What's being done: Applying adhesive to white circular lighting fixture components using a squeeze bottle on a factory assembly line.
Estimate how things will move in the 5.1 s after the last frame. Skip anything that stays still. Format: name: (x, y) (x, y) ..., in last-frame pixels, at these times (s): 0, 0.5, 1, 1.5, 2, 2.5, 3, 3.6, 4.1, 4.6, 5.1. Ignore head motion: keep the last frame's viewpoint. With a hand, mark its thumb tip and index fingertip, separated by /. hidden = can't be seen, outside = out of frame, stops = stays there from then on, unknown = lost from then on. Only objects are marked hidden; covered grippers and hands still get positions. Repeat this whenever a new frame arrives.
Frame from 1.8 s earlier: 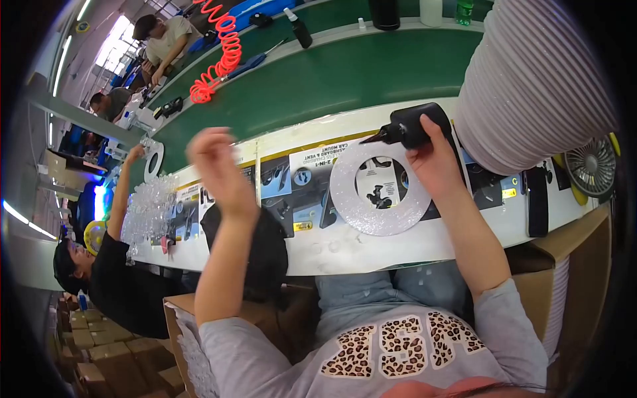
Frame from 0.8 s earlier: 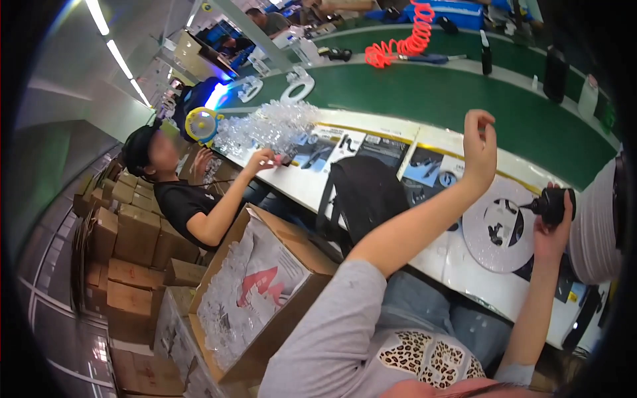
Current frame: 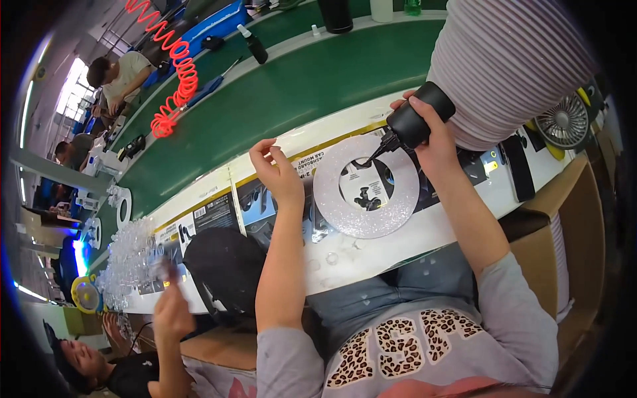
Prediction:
black squeeze bottle: (416, 117) (348, 119) (316, 124) (316, 125) (319, 124) (319, 124) (316, 135) (315, 134) (358, 108) (389, 114) (395, 118)
white ring: (366, 186) (366, 186) (366, 186) (366, 186) (366, 186) (366, 186) (366, 186) (366, 186) (366, 186) (359, 185) (262, 133)
left hand: (274, 147)/(273, 142) (269, 146)/(270, 140) (262, 145)/(264, 141) (265, 145)/(266, 141) (264, 146)/(267, 142) (264, 146)/(267, 142) (264, 146)/(267, 141) (264, 146)/(267, 141) (239, 151)/(238, 144) (377, 238)/(377, 203) (283, 176)/(276, 146)
right hand: (413, 101)/(408, 97) (324, 120)/(327, 109) (296, 130)/(303, 120) (297, 130)/(304, 121) (300, 129)/(306, 121) (299, 130)/(305, 123) (297, 140)/(302, 134) (297, 139)/(303, 134) (351, 89)/(349, 95) (401, 99)/(394, 105) (405, 104)/(390, 104)

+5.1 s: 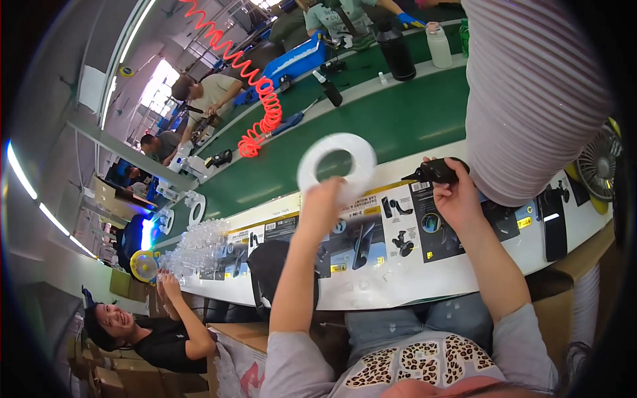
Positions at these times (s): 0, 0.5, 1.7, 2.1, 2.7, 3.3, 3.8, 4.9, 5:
black squeeze bottle: (439, 171) (436, 171) (419, 177) (427, 175) (436, 178) (442, 180) (423, 167) (385, 208) (385, 208)
white ring: (336, 169) (292, 149) stops
small stack of white rings: hidden hidden hidden (276, 43) (385, 212) (395, 218) stops
left hand: (345, 209)/(342, 184) (334, 186)/(332, 167) unknown
right hand: (448, 159)/(437, 159) (444, 160)/(435, 160) (424, 167)/(421, 167) (432, 163)/(427, 164) (441, 164)/(428, 162) (446, 163)/(435, 161) (425, 151)/(418, 149) (369, 211)/(371, 202) (370, 210)/(371, 200)

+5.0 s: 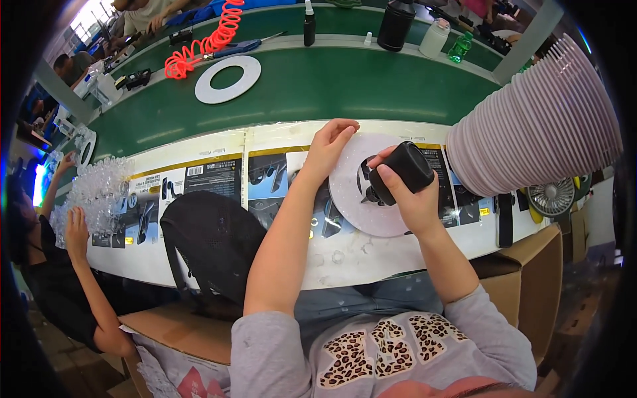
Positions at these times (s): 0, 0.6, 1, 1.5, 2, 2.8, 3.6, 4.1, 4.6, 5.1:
black squeeze bottle: (402, 171) (402, 174) (406, 172) (420, 188) (419, 196) (424, 195) (407, 209) (404, 211) (423, 184) (409, 179)
right hand: (382, 169)/(382, 158) (384, 171)/(384, 160) (389, 168)/(389, 155) (407, 184)/(406, 170) (407, 203)/(412, 174) (421, 206)/(423, 178) (401, 226)/(401, 193) (398, 224)/(397, 195) (437, 166)/(412, 155) (426, 158)/(397, 155)

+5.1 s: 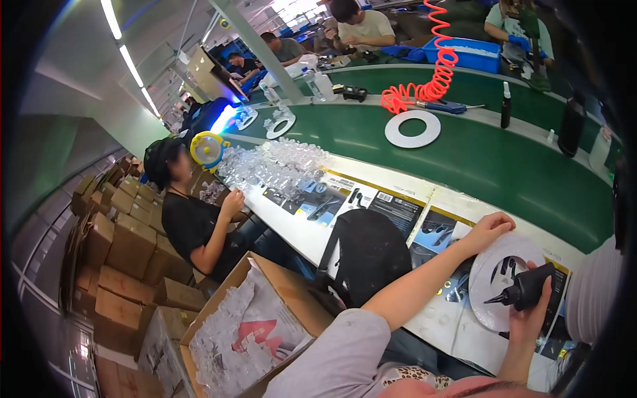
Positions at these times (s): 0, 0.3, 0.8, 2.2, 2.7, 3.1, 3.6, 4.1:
black squeeze bottle: (529, 288) (536, 284) (540, 294) hidden (512, 309) (527, 306) (553, 285) (548, 265)
right hand: (549, 274)/(531, 262) (550, 274)/(539, 264) (555, 283)/(544, 274) unknown

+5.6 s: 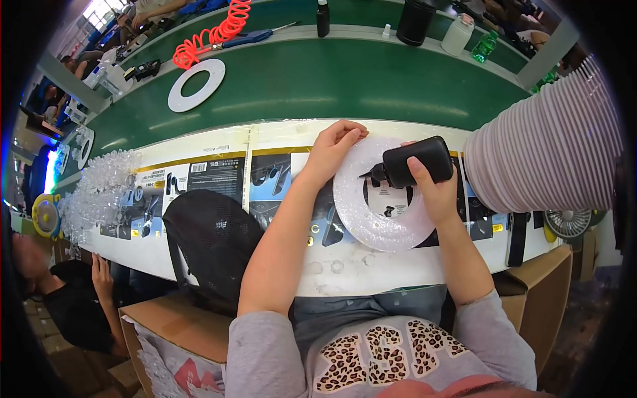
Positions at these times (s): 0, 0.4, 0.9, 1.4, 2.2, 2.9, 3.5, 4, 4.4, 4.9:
black squeeze bottle: (414, 163) (419, 165) (410, 171) (409, 170) (394, 178) (396, 176) (400, 172) (397, 171) stops
right hand: (411, 161)/(406, 150) (416, 162)/(411, 150) (407, 171)/(402, 160) (408, 168)/(403, 158) (391, 181)/(388, 162) (392, 179)/(389, 162) (397, 174)/(394, 157) (392, 175)/(392, 156) stops

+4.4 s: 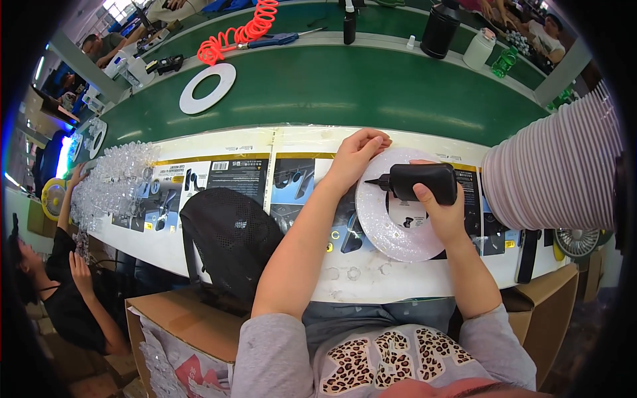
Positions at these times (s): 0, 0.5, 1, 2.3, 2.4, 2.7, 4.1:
black squeeze bottle: (419, 182) (418, 181) (440, 168) (444, 161) (444, 161) (442, 162) (452, 165)
right hand: (415, 187)/(414, 168) (414, 183)/(416, 166) (448, 159)/(441, 156) (444, 157)/(440, 149) (443, 158)/(439, 150) (442, 159)/(438, 150) (454, 161)/(447, 161)

